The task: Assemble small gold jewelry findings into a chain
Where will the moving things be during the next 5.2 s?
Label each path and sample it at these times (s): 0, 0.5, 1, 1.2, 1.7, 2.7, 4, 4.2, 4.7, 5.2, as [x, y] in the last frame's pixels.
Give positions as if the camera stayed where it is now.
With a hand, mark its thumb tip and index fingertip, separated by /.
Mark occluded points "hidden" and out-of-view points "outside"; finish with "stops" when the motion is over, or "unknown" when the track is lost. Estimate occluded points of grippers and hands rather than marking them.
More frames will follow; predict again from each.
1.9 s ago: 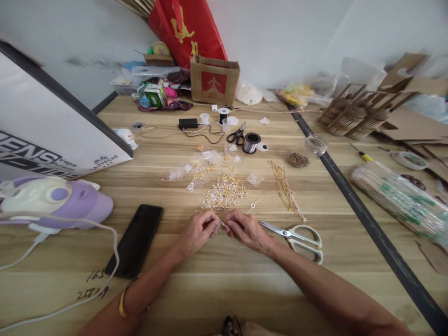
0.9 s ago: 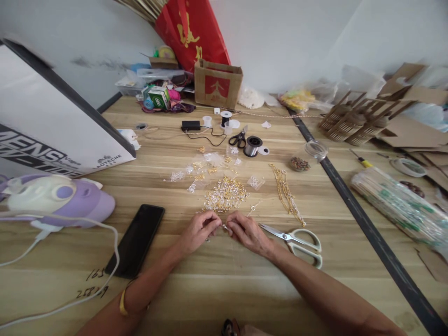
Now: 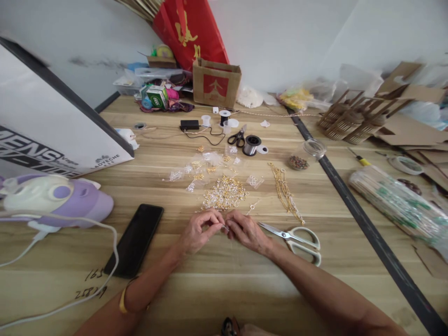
left hand: [223, 224]/[218, 232] [222, 221]/[217, 228] [222, 218]/[218, 227] [224, 232]/[223, 230] [220, 236]/[224, 231] [219, 225]/[217, 228] [218, 227]/[215, 228] [216, 227]/[214, 229] [219, 236]/[218, 239] [220, 232]/[216, 235]
right hand: [228, 222]/[227, 230] [228, 221]/[227, 228] [227, 225]/[225, 229] [228, 226]/[224, 228] [228, 223]/[225, 222] [227, 224]/[225, 226] [229, 221]/[228, 224] [227, 219]/[227, 225] [221, 225]/[224, 232] [224, 224]/[220, 212]

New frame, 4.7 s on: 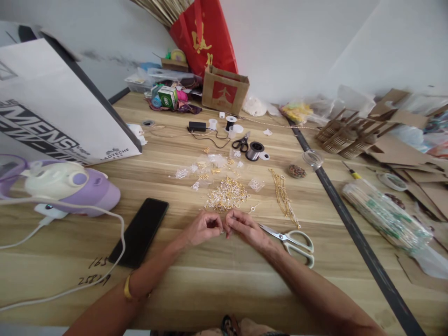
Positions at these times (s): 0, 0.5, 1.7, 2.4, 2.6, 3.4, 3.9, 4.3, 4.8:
left hand: [224, 232]/[222, 234] [225, 228]/[220, 232] [226, 229]/[223, 231] [227, 229]/[222, 231] [226, 228]/[221, 230] [227, 227]/[224, 229] [227, 229]/[224, 230] [227, 228]/[223, 231] [224, 223]/[221, 229]
right hand: [229, 220]/[230, 228] [230, 220]/[225, 210] [229, 225]/[226, 227] [228, 227]/[229, 231] [228, 225]/[229, 230] [228, 220]/[230, 226] [229, 220]/[231, 225] [228, 220]/[230, 226] [225, 227]/[226, 231]

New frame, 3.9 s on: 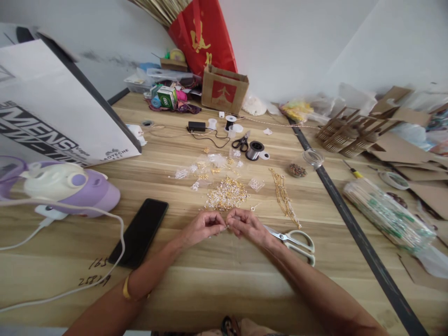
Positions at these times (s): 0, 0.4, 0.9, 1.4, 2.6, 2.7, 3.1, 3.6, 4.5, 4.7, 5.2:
large white-handled scissors: [290, 239] [290, 239] [290, 239] [290, 239] [290, 239] [290, 239] [290, 239] [289, 244] [246, 239] [244, 236] [242, 235]
thin gold beaded chain: [228, 227] [228, 227] [225, 226] [224, 227] [232, 225] [236, 222] [241, 220] [240, 220] [237, 216] stops
left hand: [227, 229]/[223, 230] [227, 228]/[223, 231] [223, 223]/[221, 229] [220, 226]/[220, 230] [227, 230]/[222, 233] [226, 228]/[222, 232] [225, 226]/[220, 229] [224, 222]/[220, 227] stops
right hand: [229, 220]/[230, 226] [227, 220]/[230, 226] [225, 227]/[226, 231] [226, 228]/[226, 232] [233, 213]/[229, 214] [239, 210]/[235, 203] [285, 230]/[280, 228] [297, 252]/[284, 237] [244, 261]/[238, 230] [241, 252]/[235, 227] [242, 246]/[234, 227]

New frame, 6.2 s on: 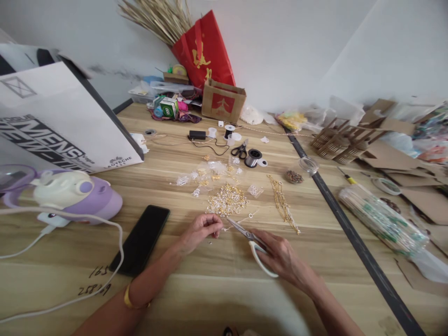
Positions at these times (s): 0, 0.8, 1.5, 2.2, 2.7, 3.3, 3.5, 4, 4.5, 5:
large white-handled scissors: [254, 241] [278, 253] stops
thin gold beaded chain: [238, 222] [232, 224] [229, 221] [233, 224] [236, 225] [238, 220] [238, 218] stops
left hand: [225, 225]/[222, 229] [223, 227]/[223, 225] [217, 228]/[221, 226] [209, 231]/[213, 229] [204, 230]/[211, 228] [207, 230]/[208, 231] [208, 230]/[209, 233] [215, 231]/[214, 234] [213, 231]/[212, 234] [213, 234]/[210, 235]
right hand: [257, 248]/[247, 232] [250, 238]/[239, 218] [236, 221]/[233, 224] [246, 217]/[242, 220] [258, 212]/[256, 214] [265, 208]/[263, 211] [266, 208]/[263, 211] [271, 207]/[267, 209] stops

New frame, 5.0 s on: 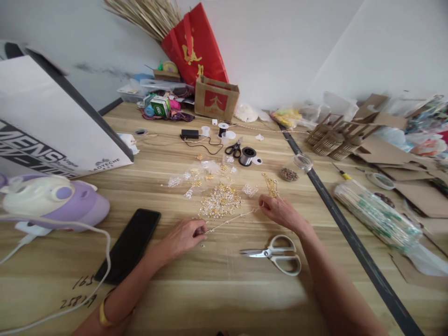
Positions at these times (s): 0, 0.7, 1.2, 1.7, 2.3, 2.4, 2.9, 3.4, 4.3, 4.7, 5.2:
thin gold beaded chain: [232, 219] [228, 227] [218, 231] stops
left hand: [205, 237]/[203, 238] [200, 232]/[197, 238] [204, 229]/[201, 237] [203, 228]/[201, 235] [199, 224]/[200, 228] [200, 224]/[199, 228] [198, 225]/[198, 227] [195, 221]/[195, 223] [192, 217]/[194, 222] [196, 216]/[197, 218] [201, 221]/[201, 222]
right hand: [265, 207]/[262, 208] [249, 222]/[248, 228] [244, 235]/[234, 233] [242, 234]/[234, 232] [239, 223]/[234, 225] [236, 214]/[232, 216] [219, 220]/[219, 223] [214, 221]/[212, 223] [203, 219]/[202, 219] [205, 220]/[199, 210] [213, 216]/[209, 218]

